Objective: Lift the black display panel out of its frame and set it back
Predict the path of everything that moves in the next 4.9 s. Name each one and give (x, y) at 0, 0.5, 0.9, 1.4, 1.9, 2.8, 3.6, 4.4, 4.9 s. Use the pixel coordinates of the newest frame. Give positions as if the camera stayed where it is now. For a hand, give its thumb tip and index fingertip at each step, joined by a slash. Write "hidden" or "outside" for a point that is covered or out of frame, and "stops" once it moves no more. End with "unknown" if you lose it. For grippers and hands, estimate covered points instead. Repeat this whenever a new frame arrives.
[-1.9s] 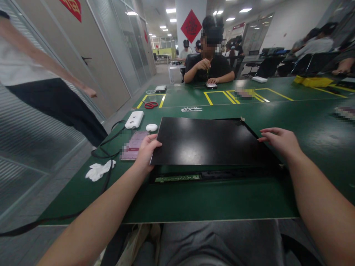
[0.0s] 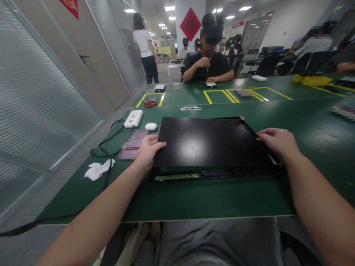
left hand: (167, 144)/(158, 137) (168, 145)/(162, 135) (168, 145)/(163, 133) (167, 144)/(163, 133) (168, 149)/(164, 140) (166, 150)/(162, 142) (164, 147)/(159, 140) (158, 147)/(161, 145) (161, 143)/(160, 136)

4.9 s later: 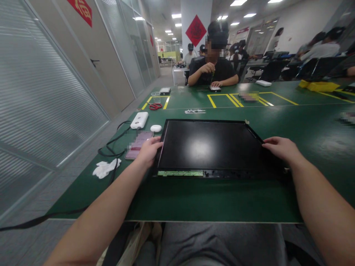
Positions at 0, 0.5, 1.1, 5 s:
black display panel: (216, 145) (216, 144) (217, 145) (288, 129)
left hand: (166, 144)/(165, 138) (168, 139)/(163, 134) (166, 143)/(169, 137) (176, 156)/(176, 147)

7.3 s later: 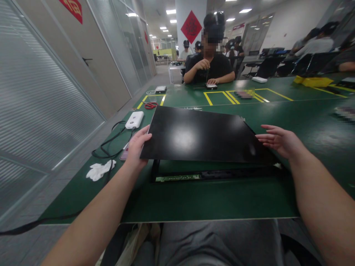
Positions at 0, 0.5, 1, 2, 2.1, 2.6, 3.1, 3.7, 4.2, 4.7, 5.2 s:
black display panel: (204, 136) (203, 137) (208, 140) (209, 140) stops
left hand: (153, 135)/(155, 127) (152, 136)/(153, 128) (159, 140)/(157, 132) (160, 140)/(157, 134) (160, 141)/(158, 134) (162, 141)/(159, 135) (163, 141)/(160, 135) (165, 144)/(161, 137) (164, 146)/(161, 138) (165, 146)/(163, 138) (164, 146)/(165, 135)
right hand: (266, 134)/(261, 128) (264, 133)/(260, 128) (266, 131)/(263, 130) (266, 131)/(263, 130) (265, 131)/(263, 130) (265, 132)/(262, 132) (265, 133)/(263, 133) (262, 134)/(260, 135) stops

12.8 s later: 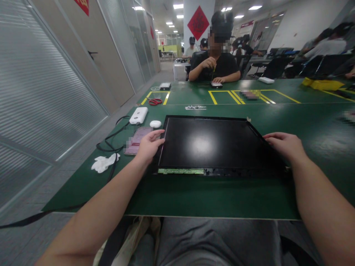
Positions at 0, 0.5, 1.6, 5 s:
black display panel: (216, 143) (216, 142) (214, 141) (296, 125)
left hand: (166, 141)/(164, 131) (163, 138)/(160, 131) (167, 135)/(165, 134) (176, 152)/(178, 143)
right hand: (267, 140)/(264, 139) (267, 140)/(264, 139) (266, 140)/(262, 139) (307, 136)/(311, 134)

